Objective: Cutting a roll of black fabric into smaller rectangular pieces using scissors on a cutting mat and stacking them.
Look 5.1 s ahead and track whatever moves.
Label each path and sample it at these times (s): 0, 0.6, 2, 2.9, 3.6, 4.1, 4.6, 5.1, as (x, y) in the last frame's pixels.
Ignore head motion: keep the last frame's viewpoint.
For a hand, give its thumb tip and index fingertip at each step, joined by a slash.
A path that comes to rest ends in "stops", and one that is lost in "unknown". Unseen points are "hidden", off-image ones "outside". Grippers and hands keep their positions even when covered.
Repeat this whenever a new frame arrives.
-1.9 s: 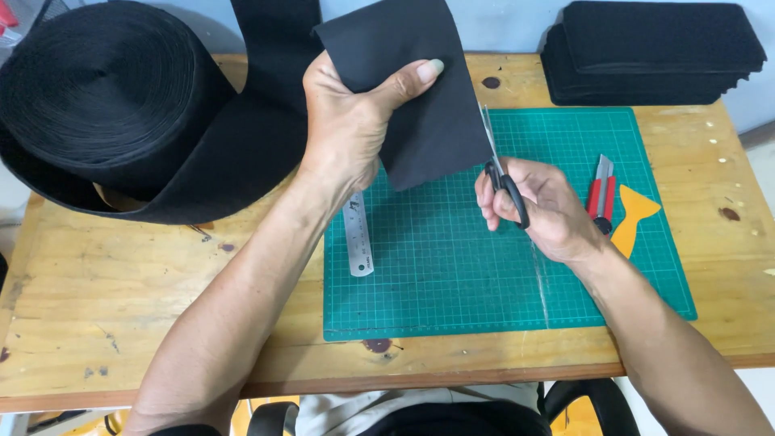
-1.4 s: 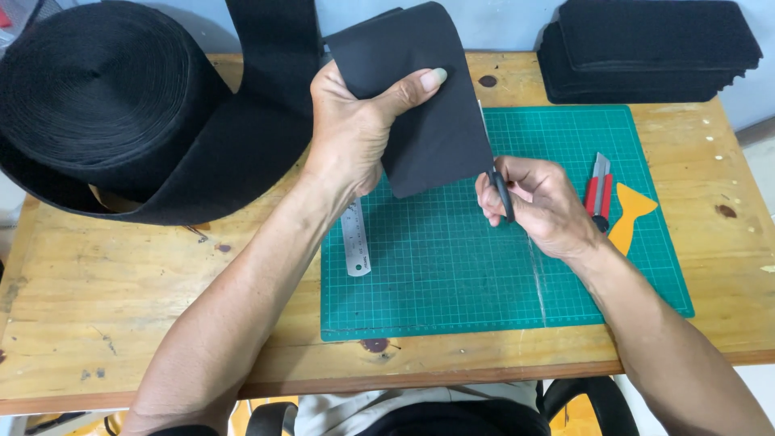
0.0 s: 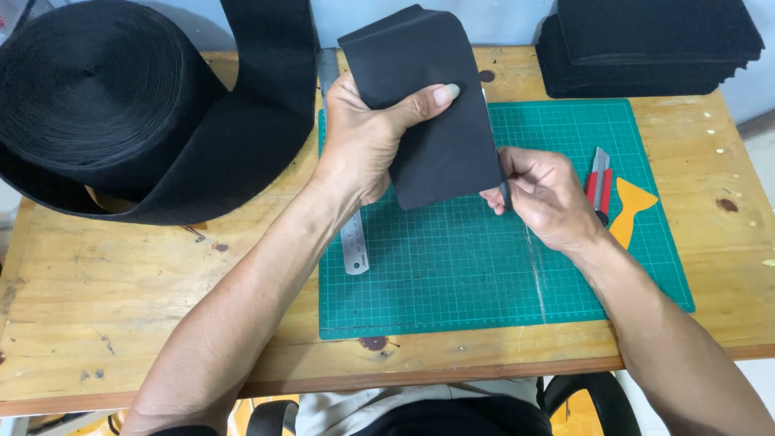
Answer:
rectangular black fabric piece: (430, 107) (438, 117) (431, 110) (439, 119) (445, 124) (437, 123) (435, 122) (446, 130)
black-handled scissors: (499, 160) (501, 156) (507, 165) (505, 151) (507, 144) (506, 160) (507, 166) (508, 156)
left hand: (450, 94)/(430, 69) (461, 112)/(441, 85) (450, 96)/(429, 81) (462, 115)/(445, 99) (464, 119)/(449, 99) (444, 97)/(430, 89) (445, 92)/(428, 77) (456, 105)/(438, 94)
right hand: (485, 183)/(497, 201) (500, 179)/(506, 202) (499, 195)/(494, 190) (506, 180)/(512, 191) (505, 164)/(514, 189) (487, 198)/(498, 171) (494, 178)/(498, 185) (496, 167)/(500, 183)

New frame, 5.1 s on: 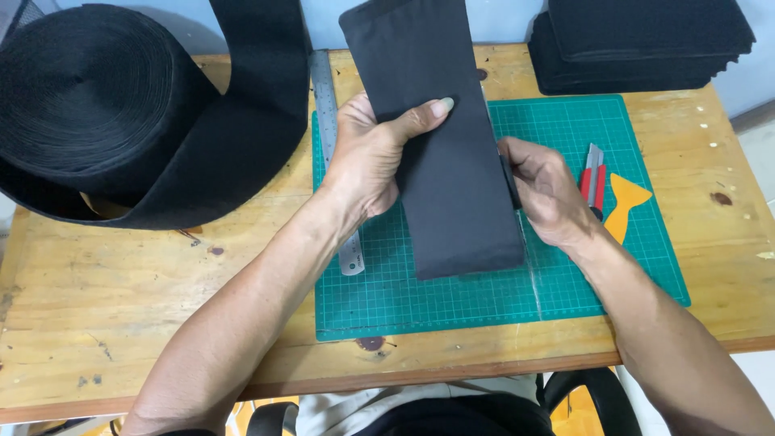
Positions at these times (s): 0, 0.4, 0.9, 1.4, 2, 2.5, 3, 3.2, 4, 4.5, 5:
rectangular black fabric piece: (438, 131) (448, 140) (453, 156) (455, 165) (457, 179) (460, 192) (457, 210) (455, 228) (414, 147) (436, 147) (381, 100)
black-handled scissors: (501, 155) (503, 150) (504, 144) (505, 139) (509, 129) (516, 125) (579, 87) (552, 106) (578, 98) (551, 109) (518, 133)
left hand: (448, 105)/(430, 95) (457, 117)/(444, 103) (471, 131)/(454, 117) (476, 144)/(460, 127) (480, 160)/(469, 137) (481, 174)/(473, 148) (477, 193)/(473, 166) (479, 217)/(476, 202) (465, 166)/(492, 147) (511, 167)/(465, 188) (475, 105)/(474, 112)
right hand: (490, 167)/(495, 182) (496, 164)/(507, 182) (489, 160)/(500, 177) (500, 156)/(506, 174) (498, 154)/(503, 167) (497, 151)/(503, 161) (555, 106)/(542, 126) (527, 149)/(556, 113) (540, 121)/(564, 117) (514, 138)/(549, 123) (498, 159)/(498, 161)

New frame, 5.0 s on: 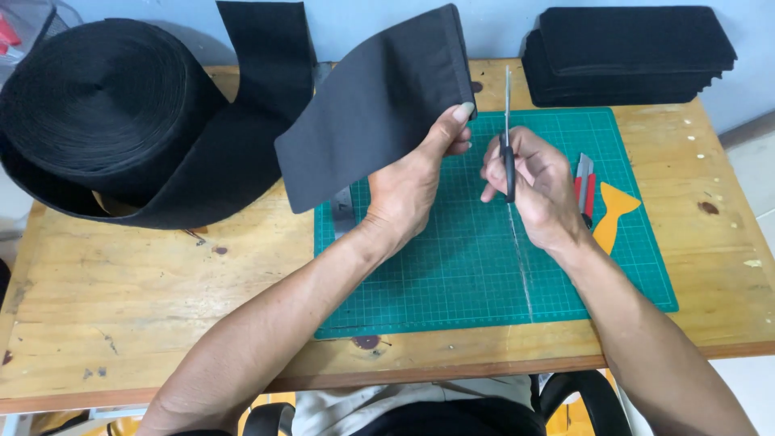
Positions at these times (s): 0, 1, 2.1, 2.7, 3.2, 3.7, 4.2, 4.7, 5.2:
rectangular black fabric piece: (378, 107) (391, 100) (409, 125) (398, 98) (414, 104) (421, 115) stops
black-handled scissors: (507, 139) (481, 154) (534, 124) (510, 136) (503, 139) (516, 137) (512, 136) (509, 144) (513, 135)
left hand: (465, 112)/(465, 119) (469, 118)/(463, 114) (490, 138)/(478, 136) (458, 107)/(452, 104) (471, 118)/(464, 116) (479, 136)/(475, 131) (477, 134)/(473, 131) (477, 125)/(472, 122) (478, 132)/(473, 128)
right hand: (488, 164)/(489, 166) (465, 178)/(474, 198) (492, 152)/(511, 140) (499, 157)/(489, 168) (486, 161)/(490, 177) (500, 155)/(492, 175) (495, 155)/(492, 177) (490, 163)/(486, 173) (493, 156)/(501, 178)

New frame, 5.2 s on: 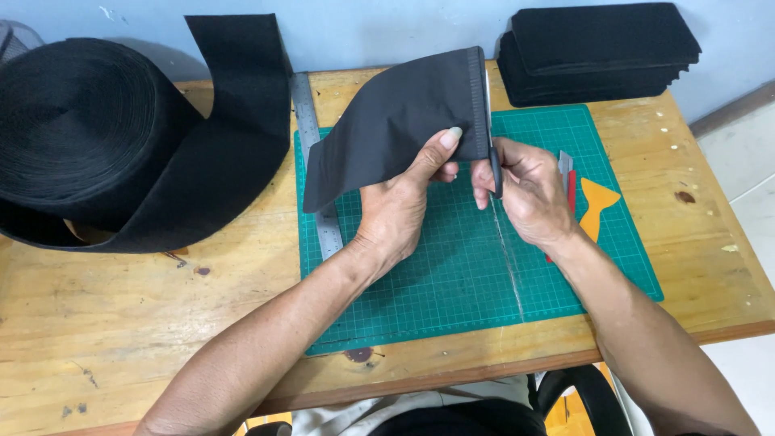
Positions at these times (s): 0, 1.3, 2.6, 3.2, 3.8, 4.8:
rectangular black fabric piece: (395, 121) (405, 128) (398, 124) (381, 105) (392, 115) (396, 124)
black-handled scissors: (492, 140) (500, 140) (499, 132) (474, 154) (480, 147) (487, 141)
left hand: (457, 139)/(452, 135) (459, 150)/(456, 146) (452, 143)/(449, 141) (435, 123)/(432, 121) (446, 133)/(444, 130) (451, 143)/(450, 141)
right hand: (474, 162)/(483, 183) (483, 161)/(475, 182) (482, 151)/(482, 177) (460, 176)/(467, 196) (466, 169)/(471, 192) (472, 161)/(477, 185)

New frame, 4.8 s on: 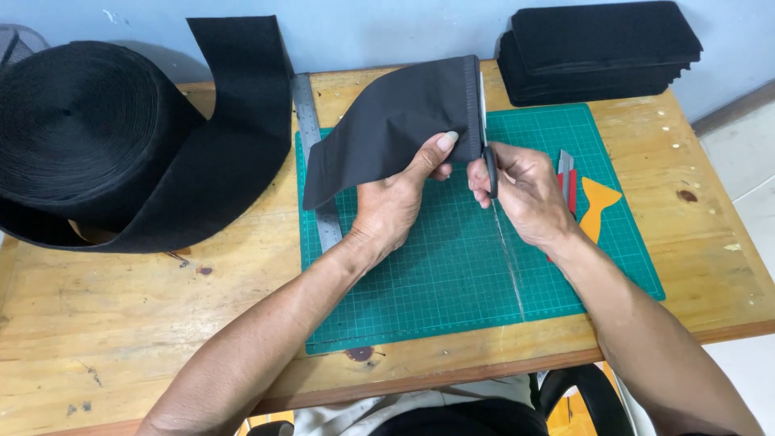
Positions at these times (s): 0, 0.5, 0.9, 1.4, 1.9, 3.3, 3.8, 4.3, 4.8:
rectangular black fabric piece: (395, 124) (401, 126) (415, 132) (408, 120) (361, 83) (378, 96) (384, 95) (392, 103) (396, 107)
black-handled scissors: (486, 140) (498, 131) (517, 122) (490, 136) (469, 163) (467, 161) (466, 166) stops
left hand: (450, 143)/(448, 141) (453, 145)/(451, 147) (440, 166)/(438, 143) (443, 123)/(424, 99) (401, 99)/(382, 64) (417, 118)/(402, 81) (419, 125)/(398, 83) (423, 131)/(406, 87) (426, 136)/(416, 95)
right hand: (471, 160)/(476, 184) (481, 155)/(481, 173) (484, 152)/(495, 150) (466, 162)/(473, 171) (465, 194)/(483, 205) (460, 186)/(460, 198) (461, 192)/(468, 208) (467, 186)/(475, 207) (466, 193)/(467, 203)

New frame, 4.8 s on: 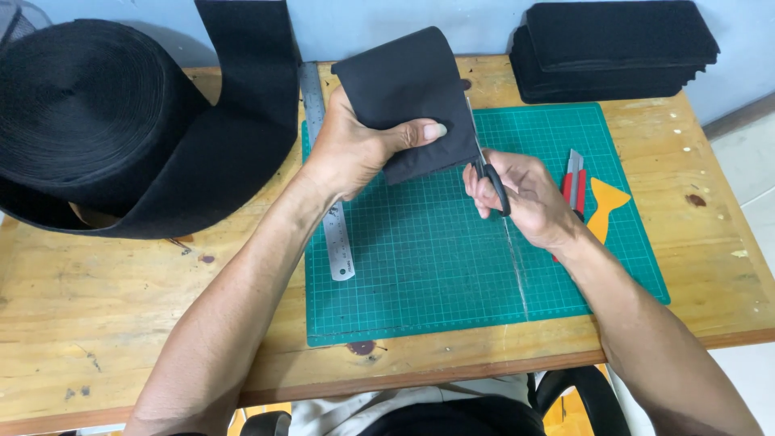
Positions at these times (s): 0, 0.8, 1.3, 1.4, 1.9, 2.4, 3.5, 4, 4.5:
rectangular black fabric piece: (409, 97) (418, 108) (385, 82) (385, 82) (396, 87) (409, 110) (351, 204) (342, 212) (357, 217)
black-handled scissors: (483, 160) (507, 134) (507, 132) (496, 139) (479, 173) (483, 158) (492, 162) (468, 179) (464, 183)
left hand: (439, 128)/(429, 85) (453, 144)/(435, 98) (413, 95)/(394, 66) (411, 94)/(394, 64) (422, 103)/(409, 82) (417, 81)/(405, 75) (405, 143)/(411, 129) (407, 158)/(408, 150) (415, 162)/(425, 161)
right hand: (476, 188)/(476, 198) (479, 167)/(489, 161) (492, 162)/(485, 172) (487, 169)/(484, 177) (467, 179)/(479, 199) (455, 187)/(480, 159) (490, 193)/(504, 199) (465, 207)/(497, 210) (465, 206)/(490, 217)

